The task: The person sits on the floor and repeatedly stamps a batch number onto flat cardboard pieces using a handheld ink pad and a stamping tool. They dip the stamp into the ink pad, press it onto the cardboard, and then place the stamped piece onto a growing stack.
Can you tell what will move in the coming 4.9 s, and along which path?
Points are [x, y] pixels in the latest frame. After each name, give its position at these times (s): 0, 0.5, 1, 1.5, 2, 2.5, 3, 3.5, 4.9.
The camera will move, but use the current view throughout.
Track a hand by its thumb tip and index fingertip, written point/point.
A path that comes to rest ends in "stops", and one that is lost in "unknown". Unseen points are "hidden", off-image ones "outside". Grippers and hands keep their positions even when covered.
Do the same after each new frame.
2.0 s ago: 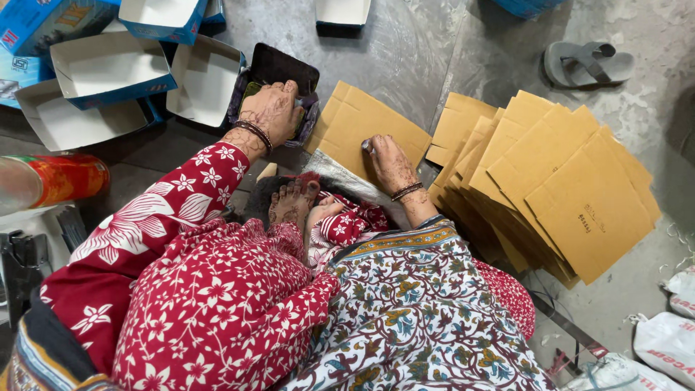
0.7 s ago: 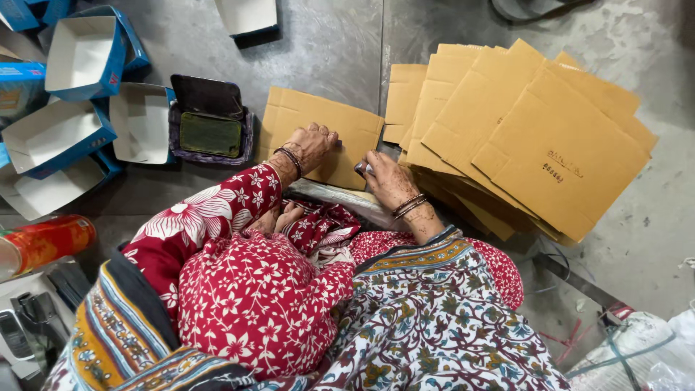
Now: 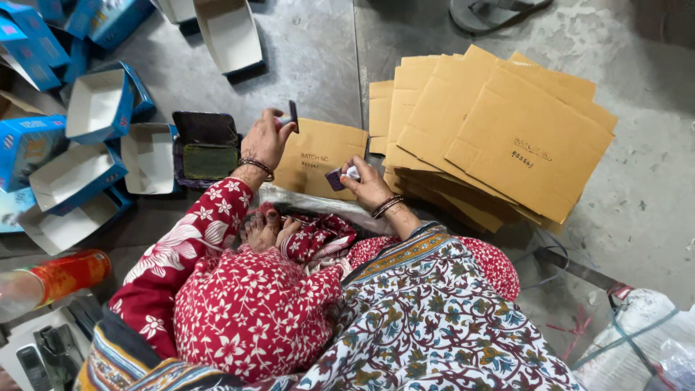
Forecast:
narrow rubber stamp with pink handle: [290, 117] [283, 146] [281, 145] [241, 95] [339, 92] [277, 126] [257, 144] [290, 140] [273, 133]
number stamp with white handle: [341, 177] [343, 161] [336, 159] [321, 138] [565, 122] [324, 162] [315, 164] [327, 153] [339, 167]
flat tan cardboard piece: [317, 157] [313, 154] [312, 153] [302, 122] [522, 142] stops
left hand: [296, 130]/[281, 118] [290, 140]/[272, 142] [284, 139]/[268, 144] [239, 92]/[229, 103] [336, 95]/[329, 95] [277, 126]/[264, 126] [256, 146]/[242, 149] [288, 142]/[275, 136] [277, 128]/[261, 125]
right hand: [336, 176]/[342, 168] [336, 152]/[344, 146] [333, 156]/[339, 151] [329, 148]/[334, 140] [564, 117]/[584, 121] [331, 171]/[325, 154] [318, 170]/[309, 163] [330, 160]/[328, 149] [334, 164]/[339, 156]

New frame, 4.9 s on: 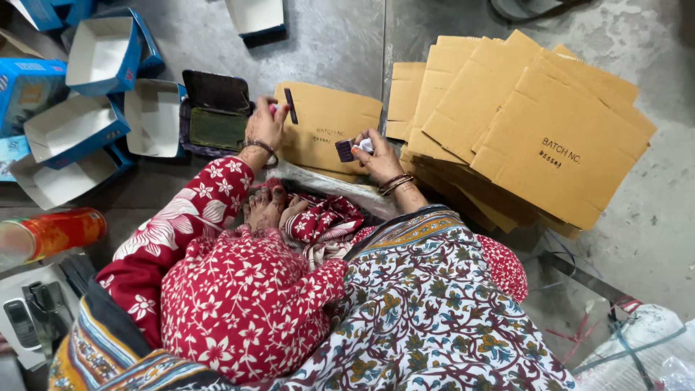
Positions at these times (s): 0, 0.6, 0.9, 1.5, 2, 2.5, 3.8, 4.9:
narrow rubber stamp with pink handle: [286, 106] [281, 113] [254, 91] [397, 72] [321, 116] [335, 129] [289, 115] [301, 120]
number stamp with white handle: [352, 149] [353, 136] [340, 127] [617, 146] [374, 152] [351, 185] [323, 121] [361, 122]
flat tan cardboard piece: [326, 128] [333, 122] [320, 111] [532, 111] stops
left hand: [290, 102]/[273, 96] [285, 108]/[273, 107] [251, 85]/[244, 87] [390, 73]/[387, 70] [315, 128]/[312, 114] [322, 139]/[334, 128] [290, 127]/[284, 110] [307, 107]/[298, 117]
right hand: [347, 145]/[353, 137] [350, 135]/[358, 128] [341, 129]/[348, 123] [611, 139]/[634, 139] [377, 158]/[382, 146] [356, 193]/[354, 181] [315, 125]/[312, 118] [356, 109]/[364, 107]

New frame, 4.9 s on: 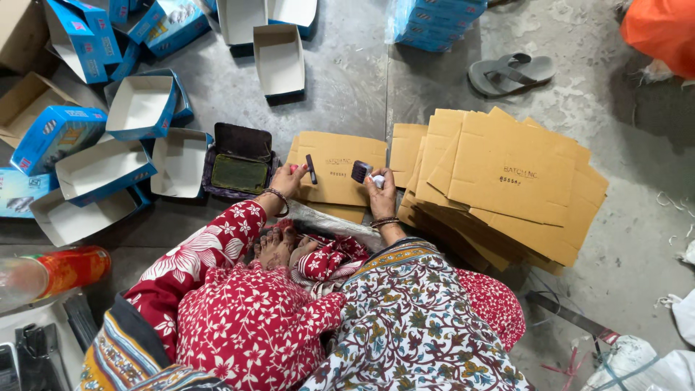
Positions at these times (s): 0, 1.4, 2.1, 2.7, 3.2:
narrow rubber stamp with pink handle: [306, 169] [308, 147] [304, 151] [334, 185] [327, 195]
number stamp with white handle: [366, 174] [353, 195] [325, 191] [370, 209] [359, 205]
flat tan cardboard piece: [337, 169] [508, 166] stops
left hand: [313, 159]/[303, 166] [308, 152]/[297, 147] [302, 158]/[293, 152] [327, 184]/[330, 177] [319, 195]/[324, 186]
right hand: [362, 163]/[369, 161] [357, 200]/[357, 192] [318, 191]/[310, 181] [371, 214]/[376, 205] [357, 208]/[361, 195]

